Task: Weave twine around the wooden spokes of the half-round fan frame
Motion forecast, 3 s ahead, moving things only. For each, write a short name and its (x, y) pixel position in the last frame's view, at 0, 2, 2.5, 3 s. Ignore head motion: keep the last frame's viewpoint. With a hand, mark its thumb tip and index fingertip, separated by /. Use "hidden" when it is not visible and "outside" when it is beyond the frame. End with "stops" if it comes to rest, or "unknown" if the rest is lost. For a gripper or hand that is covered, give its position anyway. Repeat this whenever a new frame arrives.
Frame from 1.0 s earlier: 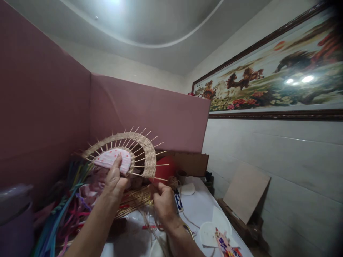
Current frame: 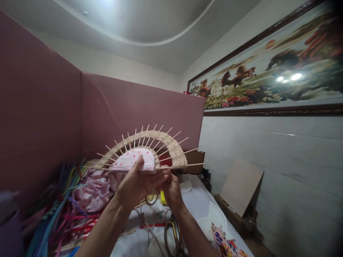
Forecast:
half-round woven fan frame with wooden spokes and pink dotted center: (138, 151) (158, 194) (169, 194) (181, 199)
strand of brown jute twine: (154, 193) hidden (149, 168) (140, 163)
right hand: (160, 174)/(156, 171) (164, 173)/(162, 176) (164, 176)/(159, 182) (158, 182)/(153, 187)

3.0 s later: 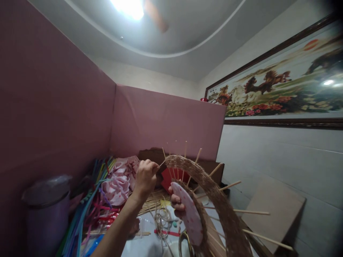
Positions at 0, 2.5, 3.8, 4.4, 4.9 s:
half-round woven fan frame with wooden spokes and pink dotted center: (199, 207) (165, 214) (174, 206) (177, 203) (176, 202)
strand of brown jute twine: (160, 166) (144, 165) (152, 167) (150, 170) (149, 170)
left hand: (158, 167)/(161, 171) (157, 167)/(156, 163) (151, 168)/(151, 169) (137, 154)/(151, 168) (133, 151)/(152, 168)
right hand: (177, 186)/(171, 190) (171, 184)/(172, 192) (184, 176)/(185, 182) (188, 174)/(188, 181) (188, 173)/(187, 180)

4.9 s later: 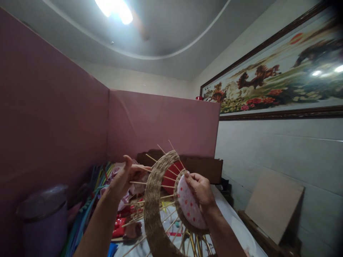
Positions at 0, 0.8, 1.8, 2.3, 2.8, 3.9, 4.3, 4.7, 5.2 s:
half-round woven fan frame with wooden spokes and pink dotted center: (175, 203) (178, 200) (185, 196) (185, 195) (186, 195) (184, 196) (181, 199) (179, 200) (178, 202)
strand of brown jute twine: (146, 173) (152, 171) (157, 167) (158, 169) (158, 170) (150, 163) (145, 168) (147, 167) (149, 168)
left hand: (129, 155)/(149, 170) (149, 172)/(153, 172) (147, 164)/(156, 167) unknown
right hand: (185, 173)/(185, 180) (189, 172)/(189, 177) (196, 169)/(197, 176) (198, 169)/(198, 176) (198, 169)/(199, 176) (194, 170)/(193, 175) (191, 170)/(190, 176) (189, 172)/(188, 178) (186, 173)/(186, 180)

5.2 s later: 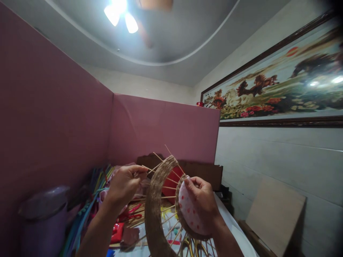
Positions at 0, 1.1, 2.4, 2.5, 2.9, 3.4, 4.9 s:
strand of brown jute twine: (150, 171) (149, 168) (147, 167) (151, 171) (160, 177) (157, 177) (150, 177)
left hand: (147, 173)/(151, 171) (144, 171)/(145, 171) (141, 170)/(143, 171) (146, 174)/(148, 176) (155, 182)/(159, 186) (153, 182)/(158, 185) (149, 176)/(150, 182)

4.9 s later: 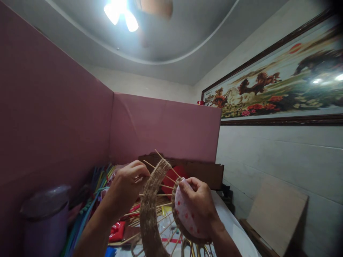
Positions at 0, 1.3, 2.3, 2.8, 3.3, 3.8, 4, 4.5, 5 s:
half-round woven fan frame with wooden spokes and pink dotted center: (174, 210) (165, 217) (165, 217) (168, 216) (170, 216) (178, 210) stops
strand of brown jute twine: (150, 176) (154, 165) (149, 164) (148, 168) (147, 170) (144, 169) (141, 167) (148, 173) (147, 177)
left hand: (149, 175)/(150, 181) (150, 168)/(155, 165) (143, 168)/(150, 163) (142, 172)/(146, 172) (143, 173)/(146, 176) (137, 172)/(140, 173) (136, 169)/(138, 171) (145, 178)/(146, 175) (138, 164)/(147, 177)
right hand: (182, 181)/(182, 188) (173, 187)/(176, 194) (174, 187)/(176, 194) (175, 185)/(178, 191) (178, 183)/(178, 190) (186, 179)/(186, 187) stops

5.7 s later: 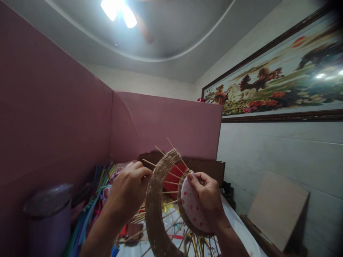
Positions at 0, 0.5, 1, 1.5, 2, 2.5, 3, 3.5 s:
half-round woven fan frame with wooden spokes and pink dotted center: (180, 204) (183, 202) (185, 202) (186, 200) (185, 200) (190, 198) (192, 198) (189, 201)
strand of brown jute twine: (151, 174) (154, 172) (145, 182) (147, 181) (156, 172) (160, 173) (164, 175) (158, 192)
left hand: (149, 175)/(153, 179) (153, 176)/(157, 177) (138, 160)/(155, 171) (152, 168)/(159, 172) (153, 175)/(156, 176) (156, 179)/(160, 179) (164, 179)/(165, 183) (162, 176)/(168, 172)
right hand: (190, 174)/(189, 180) (194, 172)/(193, 178) (193, 173)/(194, 180) (195, 172)/(195, 177) (198, 170)/(198, 175) (202, 170)/(203, 174) (205, 169)/(206, 173) (200, 170)/(201, 177)

